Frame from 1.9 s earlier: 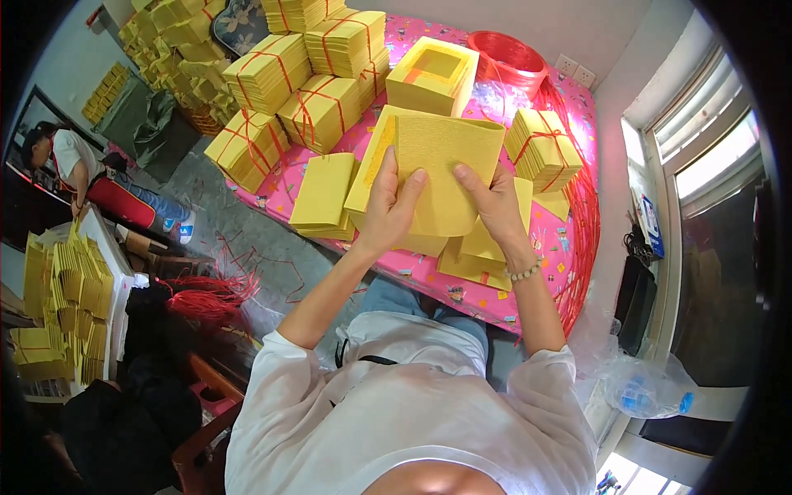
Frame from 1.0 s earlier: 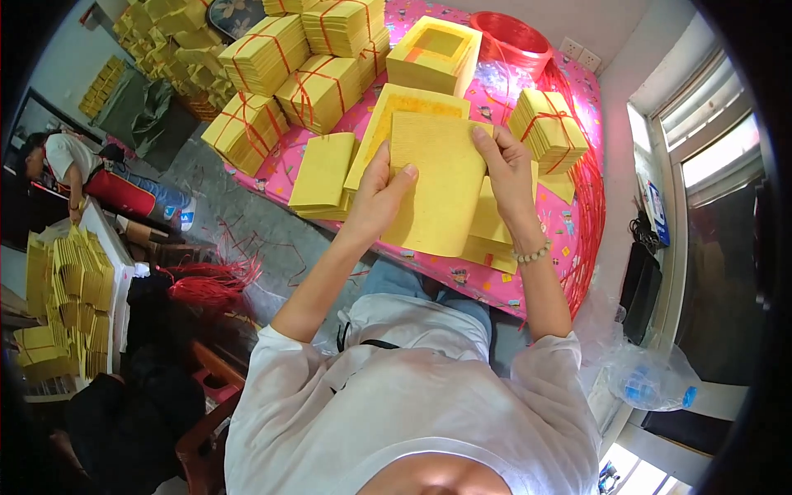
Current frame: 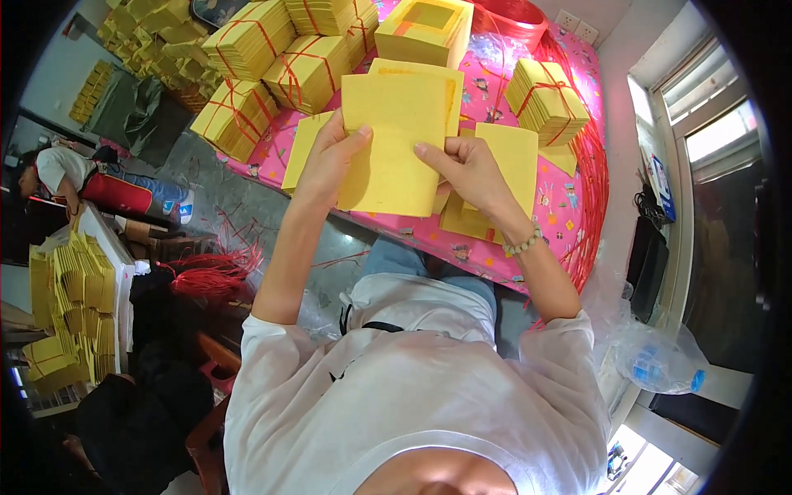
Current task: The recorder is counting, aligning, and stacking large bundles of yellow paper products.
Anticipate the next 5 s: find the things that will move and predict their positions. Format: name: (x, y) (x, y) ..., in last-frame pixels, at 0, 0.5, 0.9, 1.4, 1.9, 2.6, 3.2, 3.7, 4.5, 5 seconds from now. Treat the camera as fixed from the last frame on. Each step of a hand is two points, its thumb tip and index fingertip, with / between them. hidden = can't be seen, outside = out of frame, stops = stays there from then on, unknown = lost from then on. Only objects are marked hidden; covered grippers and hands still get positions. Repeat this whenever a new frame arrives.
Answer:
folded yellow paper sheaf: (391, 144) (349, 137) (285, 127) (218, 150) (259, 152) (281, 150) (296, 145) stops
yellow paper sheaf with gold print: (427, 71) (427, 71) (427, 71) (427, 71) (427, 71) (427, 71) (427, 71) (400, 114) stops
left hand: (370, 126)/(372, 102) (355, 114)/(362, 103) (319, 103)/(326, 90) (269, 135)/(276, 127) (304, 141)/(309, 140) (313, 146)/(305, 137) (302, 137)/(293, 131) (351, 162)/(347, 136) (360, 159)/(356, 157) (369, 163)/(359, 152)
right hand: (419, 148)/(416, 164) (404, 150)/(406, 168) (382, 151)/(384, 162) (420, 132)/(419, 126) (428, 145)/(425, 136) (432, 145)/(428, 137) (418, 167)/(421, 150) (417, 173)/(422, 165) (412, 176)/(420, 165) (413, 164)/(418, 159)

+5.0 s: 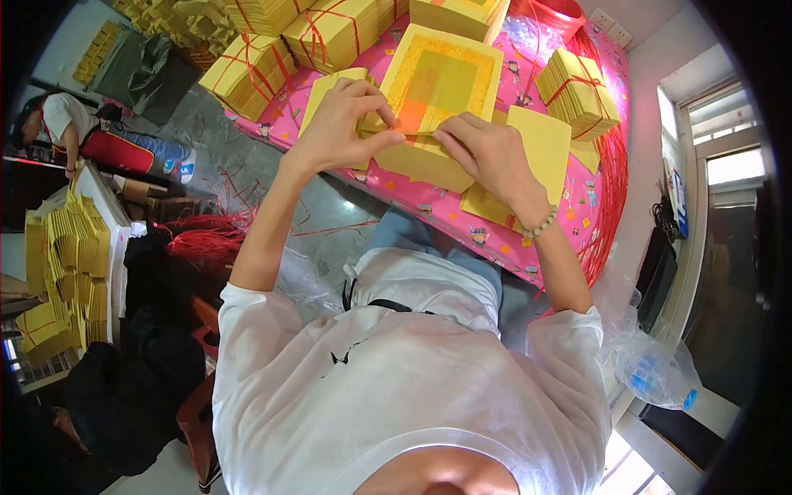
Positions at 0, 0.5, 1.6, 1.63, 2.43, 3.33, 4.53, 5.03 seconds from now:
yellow paper sheaf with gold print: (442, 83) (449, 60) (459, 80) (458, 81) (466, 87) (471, 92) (478, 104) (461, 119)
left hand: (397, 132)/(387, 120) (394, 84)/(404, 63) (443, 78)/(436, 41) (445, 77)/(438, 42) (460, 74)/(462, 60) (464, 79)/(469, 68) (462, 103)/(456, 63) (447, 107)/(448, 72)
right hand: (445, 139)/(450, 135) (474, 96)/(510, 64) (467, 87)/(473, 60) (469, 85)/(474, 62) (483, 80)/(473, 74) (485, 88)/(485, 72) (503, 96)/(497, 83) (512, 82)/(504, 72)

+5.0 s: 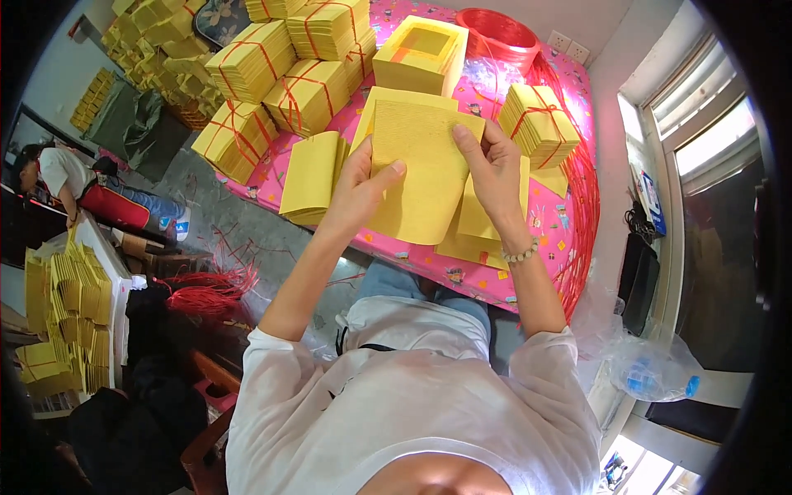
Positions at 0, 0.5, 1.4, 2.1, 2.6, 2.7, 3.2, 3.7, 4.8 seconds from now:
yellow paper sheaf with gold print: (421, 171) (401, 171) (312, 152) (290, 175) (286, 164) (296, 168) (310, 175) (317, 176) (303, 162)
yellow paper sheaf with gold print: (402, 95) (402, 95) (402, 95) (402, 95) (402, 95) (402, 95) (402, 95) (402, 95) (388, 157)
left hand: (404, 162)/(404, 129) (388, 158)/(390, 129) (311, 136)/(313, 117) (293, 156)/(297, 135) (282, 156)/(286, 152) (289, 159)/(293, 155) (308, 164)/(311, 158) (314, 169)/(305, 159) (335, 171)/(332, 151)
right hand: (458, 130)/(451, 122) (432, 162)/(426, 166) (360, 171)/(369, 185) (334, 141)/(344, 154) (391, 144)/(393, 139) (405, 150)/(407, 145) (409, 160)/(409, 154) (408, 160)/(409, 153) (421, 196)/(425, 191)

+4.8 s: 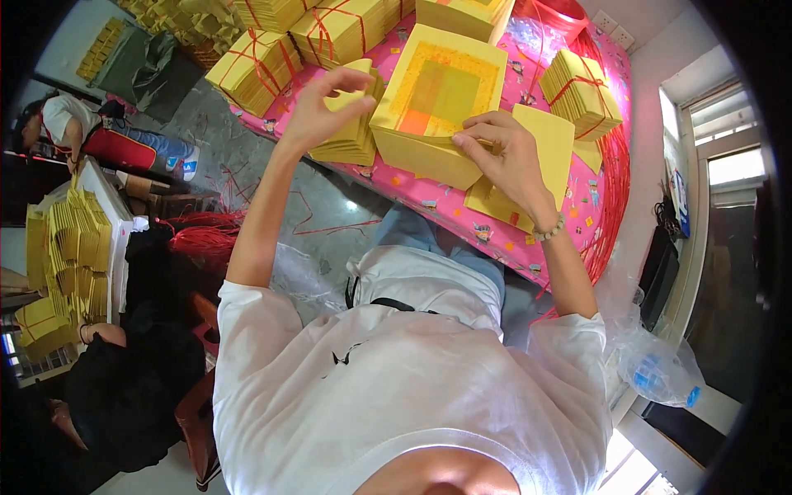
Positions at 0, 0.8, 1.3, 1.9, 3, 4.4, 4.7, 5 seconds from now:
yellow paper sheaf with gold print: (443, 89) (448, 85) (448, 83) (458, 59) (473, 69) (476, 73) (475, 80) (476, 82)
left hand: (369, 103)/(367, 82) (395, 134)/(398, 112) (397, 138)/(400, 113) (405, 81)/(416, 67) (449, 75)/(430, 50) (455, 80)/(451, 54) (454, 86)/(450, 61) (455, 86)/(451, 62)
right hand: (464, 141)/(467, 137) (462, 136)/(464, 135) (461, 133)/(464, 134) (480, 99)/(515, 65) (464, 85)/(479, 58) (470, 94)/(486, 63) (479, 96)/(486, 72) (484, 88)/(482, 77)

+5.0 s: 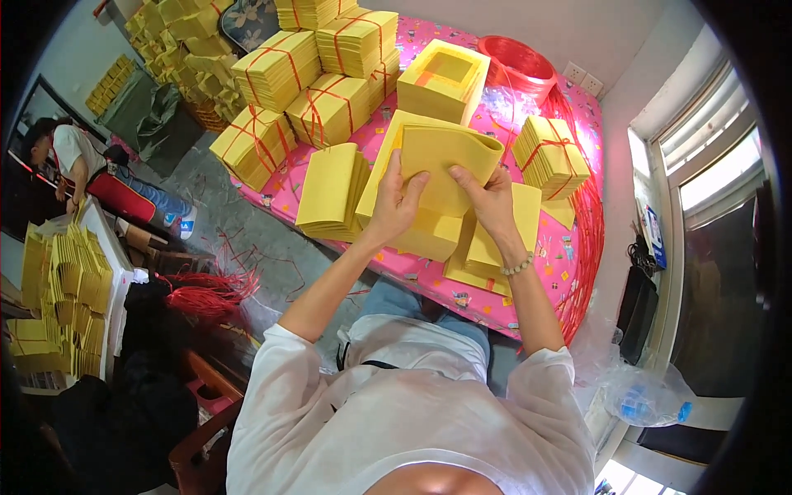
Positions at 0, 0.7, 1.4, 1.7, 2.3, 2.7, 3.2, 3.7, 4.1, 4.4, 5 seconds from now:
yellow paper sheaf with gold print: (445, 167) (420, 193) (382, 216) (369, 223) (340, 207) (321, 217) (302, 212) (326, 181) (333, 193) hidden hidden
stack of folded yellow papers: (334, 198) (334, 198) (334, 198) (334, 198) (334, 198) (334, 198) (334, 198) (334, 198) (334, 198) (341, 206) (340, 213)
left hand: (428, 173)/(424, 150) (397, 196)/(395, 162) (363, 217)/(362, 181) (354, 222)/(355, 188) (322, 204)/(326, 178) (302, 217)/(306, 192) (283, 207)/(288, 186) (314, 174)/(321, 172) (328, 184)/(328, 181) (331, 189)/(311, 177) (327, 206)/(325, 214)
right hand: (453, 172)/(452, 161) (452, 176)/(451, 149) (419, 209)/(415, 213) (399, 222)/(397, 229) (370, 240)/(368, 241) (349, 257)/(351, 263) (323, 174)/(333, 185) (346, 160)/(362, 140) (345, 183)/(348, 155) (351, 197)/(350, 166) (347, 204)/(340, 171)

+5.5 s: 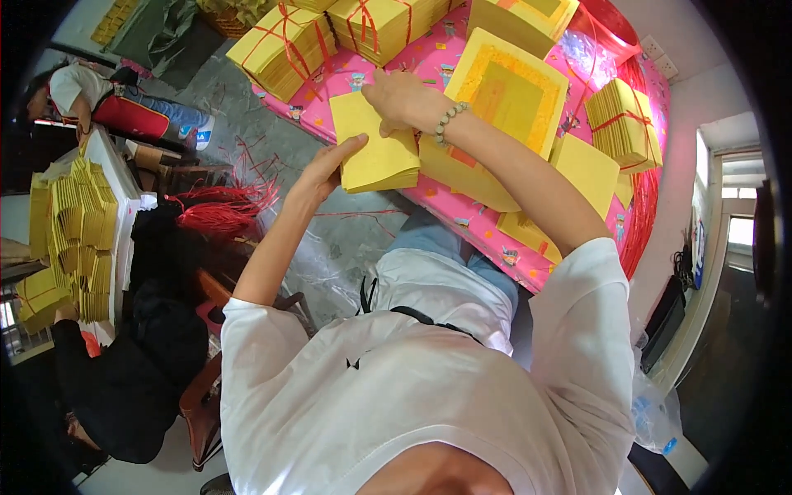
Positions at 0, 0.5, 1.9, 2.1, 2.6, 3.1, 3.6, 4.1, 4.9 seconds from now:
stack of folded yellow papers: (375, 142) (327, 133) (565, 187) (566, 189) (569, 200) (577, 213) (641, 216) (639, 207) (610, 192)
left hand: (362, 137)/(366, 141) (296, 132)/(312, 123) (486, 154)/(501, 119) (485, 154)/(499, 115) (503, 161)/(513, 112) (506, 173)/(514, 114) (612, 175)/(594, 123) (655, 189)/(628, 143) (662, 189)/(645, 152)
right hand: (387, 132)/(377, 95) (340, 108)/(375, 51) (532, 261)/(644, 197) (555, 265)/(642, 192) (619, 217)/(614, 178) (614, 228)/(618, 178) (653, 217)/(669, 150) (699, 202)/(695, 155) (640, 205)/(631, 165)

